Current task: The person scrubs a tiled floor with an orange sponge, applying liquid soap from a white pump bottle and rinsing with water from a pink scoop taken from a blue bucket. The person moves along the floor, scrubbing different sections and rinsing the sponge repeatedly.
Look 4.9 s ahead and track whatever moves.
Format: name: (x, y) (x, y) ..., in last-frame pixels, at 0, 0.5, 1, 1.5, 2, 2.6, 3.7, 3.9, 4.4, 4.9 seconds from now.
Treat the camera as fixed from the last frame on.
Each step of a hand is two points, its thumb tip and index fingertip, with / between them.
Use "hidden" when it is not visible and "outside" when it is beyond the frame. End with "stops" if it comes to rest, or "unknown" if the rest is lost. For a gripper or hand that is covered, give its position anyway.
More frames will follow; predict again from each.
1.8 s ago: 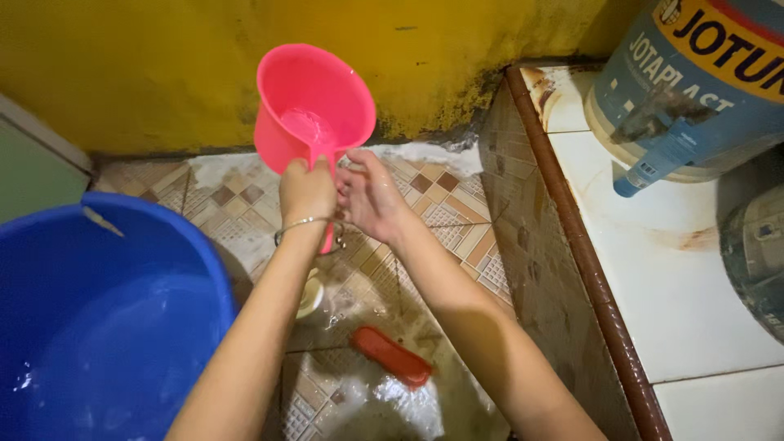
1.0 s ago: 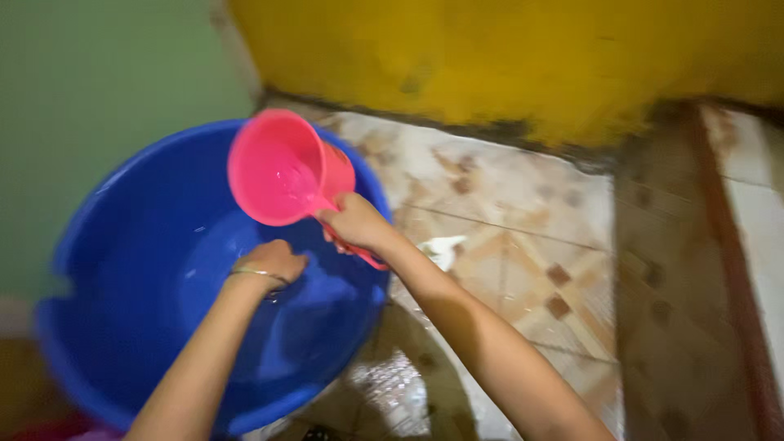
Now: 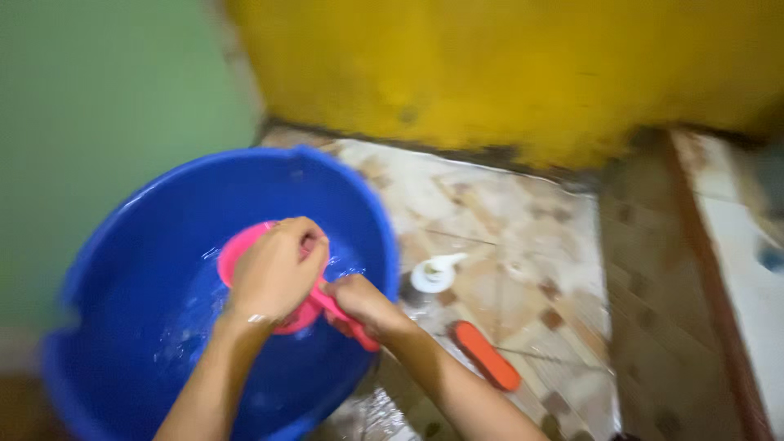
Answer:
pink plastic scoop: (251, 263) (545, 156) (566, 197) (622, 247) (572, 293) (630, 331) (591, 172) (561, 133) (215, 217) (270, 286)
left hand: (324, 241)/(317, 240) (565, 257)/(552, 248) (586, 265)/(569, 254) (590, 283)/(574, 274) (555, 295)/(543, 286) (551, 318)/(539, 312) (439, 250)/(438, 249) (420, 239)/(421, 234) (225, 260)/(209, 251) (207, 260)/(193, 252)
right hand: (326, 283)/(328, 307) (572, 173)/(561, 172) (580, 192)/(564, 194) (661, 256)/(659, 246) (599, 303)/(594, 288) (638, 361)/(619, 346) (535, 215)/(551, 205) (497, 200)/(517, 180) (266, 284)/(267, 265) (274, 333)/(278, 334)

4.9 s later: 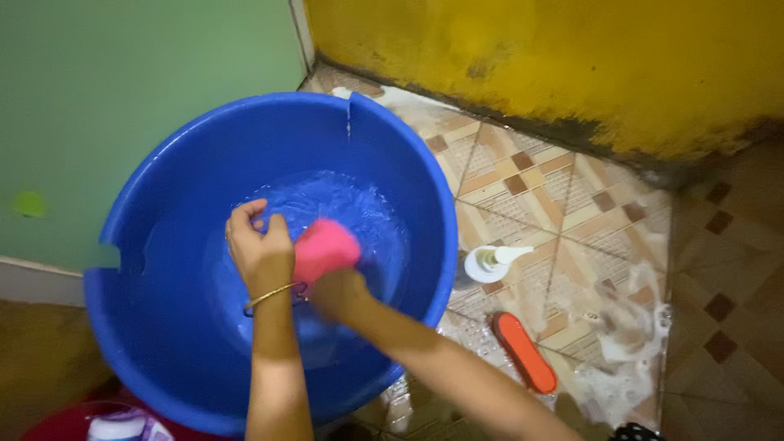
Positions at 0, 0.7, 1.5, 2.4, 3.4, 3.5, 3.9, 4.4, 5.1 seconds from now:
pink plastic scoop: (325, 249) (510, 112) (682, 134) (699, 233) (687, 243) (686, 245) (671, 252) (649, 252) (650, 263)
left hand: (278, 217)/(264, 206) (427, 180)/(424, 165) (512, 232)/(507, 224) (530, 254)/(529, 244) (558, 259)/(558, 252) (556, 256)/(555, 249) (535, 248)/(537, 241) (525, 250)/(525, 245) (524, 256)/(524, 251)
right hand: (325, 297)/(328, 298) (557, 204)/(551, 211) (652, 162)/(646, 167) (726, 255)/(720, 260) (729, 287)/(723, 291) (726, 288)/(721, 291) (709, 291)/(710, 298) (684, 291)/(686, 298) (660, 300)/(658, 303)

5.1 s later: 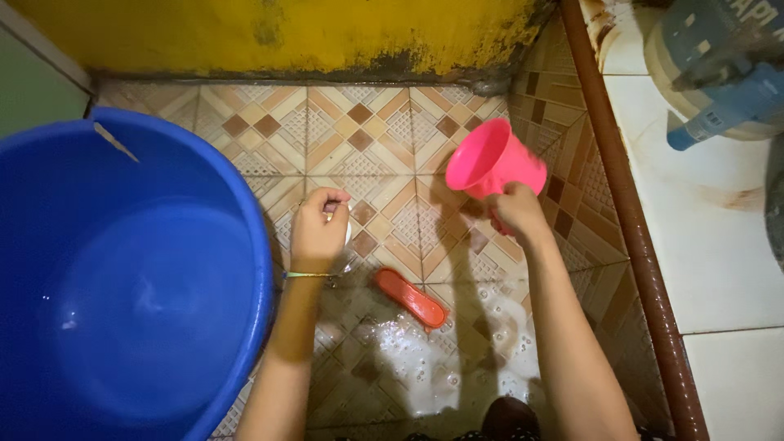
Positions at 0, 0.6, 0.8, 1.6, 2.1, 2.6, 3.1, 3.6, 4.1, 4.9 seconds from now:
pink plastic scoop: (494, 163) (491, 129) (354, 91) (169, 303) stops
orange scrub brush: (410, 298) (410, 298) (410, 298) (410, 298) (409, 289) (556, 218) (553, 263) (453, 268) (462, 218) (389, 316)
left hand: (342, 203)/(343, 197) (348, 215)/(348, 209) (357, 229)/(356, 221) (333, 260)/(333, 254) (367, 271)/(369, 264) (399, 266)/(402, 260) (417, 258)/(420, 252) (407, 261)/(411, 254) (387, 261)/(390, 255) (369, 264)/(372, 258)
right hand: (489, 198)/(491, 201) (486, 187)/(489, 188) (398, 195)/(396, 181) (347, 209)/(351, 220) (414, 306)/(406, 279) (531, 233)/(538, 217) (538, 278)/(539, 252) (455, 290)/(452, 264) (452, 246)/(457, 227) (394, 321)/(391, 312)

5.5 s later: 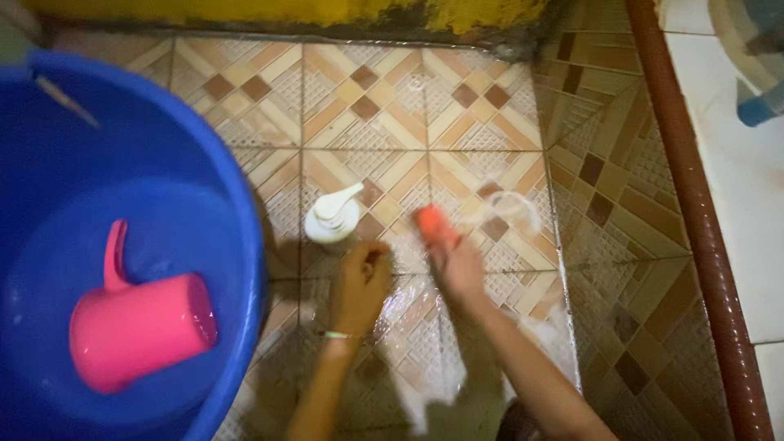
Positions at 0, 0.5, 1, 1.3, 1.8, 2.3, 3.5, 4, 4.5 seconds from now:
large blue basin: (116, 257) (116, 257) (116, 257) (116, 257) (116, 257) (116, 257) (116, 257) (137, 318) (162, 307)
orange scrub brush: (439, 233) (420, 173) (394, 143) (331, 142) (277, 127) (291, 190) (385, 86) (346, 134) (346, 134)
left hand: (385, 261)/(387, 253) (457, 186)/(454, 183) (364, 120)/(361, 108) (318, 159)/(312, 147) (322, 181)/(313, 173) (314, 178)/(307, 168) (330, 117)/(321, 108) outside outside
right hand: (434, 255)/(445, 240) (448, 206)/(452, 186) (398, 170)/(393, 140) (343, 176)/(336, 147) (312, 152)/(305, 140) (324, 168)/(316, 159) (358, 129)/(353, 95) (232, 137)/(245, 120) (249, 141)/(259, 125)

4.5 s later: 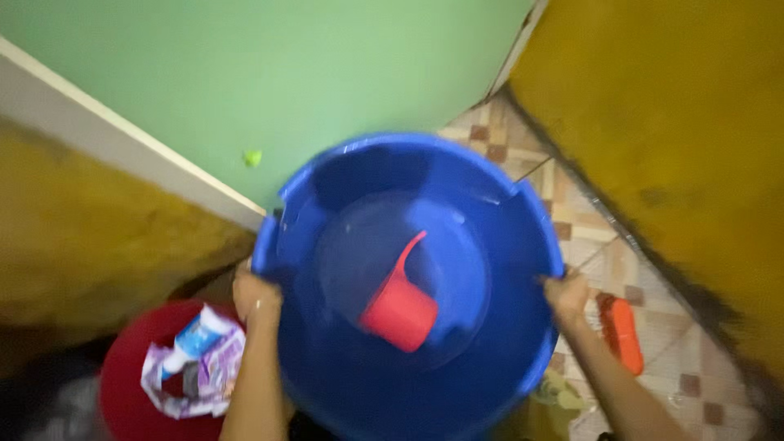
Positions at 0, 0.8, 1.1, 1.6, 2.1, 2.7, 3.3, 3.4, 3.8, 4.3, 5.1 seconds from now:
large blue basin: (407, 288) (427, 332) outside outside outside hidden hidden hidden hidden hidden hidden
left hand: (266, 282)/(250, 273) (266, 299)/(245, 281) (281, 313)/(266, 288) outside outside outside outside outside outside (568, 291)/(568, 273) (536, 265)/(542, 254)
right hand: (537, 276)/(549, 273) (661, 424)/(682, 430) outside outside unknown

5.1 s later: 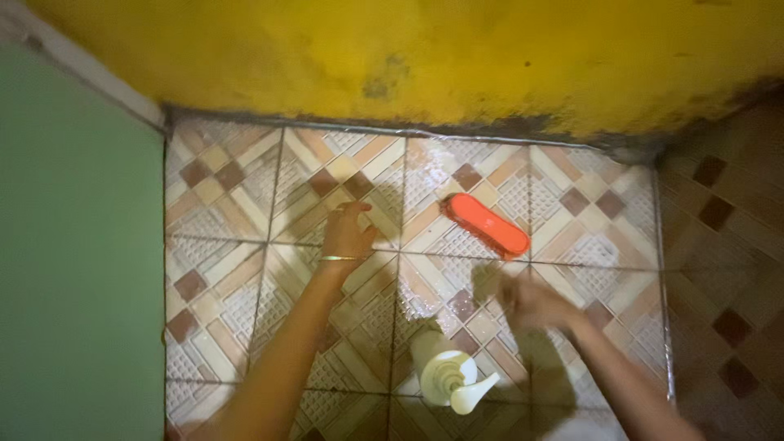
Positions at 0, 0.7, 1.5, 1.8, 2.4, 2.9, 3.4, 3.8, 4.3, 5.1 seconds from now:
orange scrub brush: (486, 225) (486, 225) (490, 229) (483, 247) (536, 288) (417, 271) (406, 215) (431, 221) (391, 222) (320, 243)
white pump soap bottle: (442, 367) (383, 286) (360, 288) (426, 291) (524, 223) (510, 237) stops
left hand: (372, 228)/(367, 209) (392, 286)/(384, 259) (389, 293)/(333, 269) (429, 292)/(420, 276) (531, 225)/(528, 210) (366, 278)/(360, 239) (232, 323)/(227, 295) (269, 325)/(271, 304) (309, 310)/(311, 292) (220, 298)/(217, 282)
right hand: (502, 322)/(487, 294) (376, 334)/(363, 273) (472, 244)/(475, 210) (477, 267)/(507, 237) (519, 304)/(553, 282) (430, 288)/(426, 258) (396, 239)/(408, 232) (417, 255)/(426, 242) (391, 262)/(398, 237) (350, 244)/(359, 235)

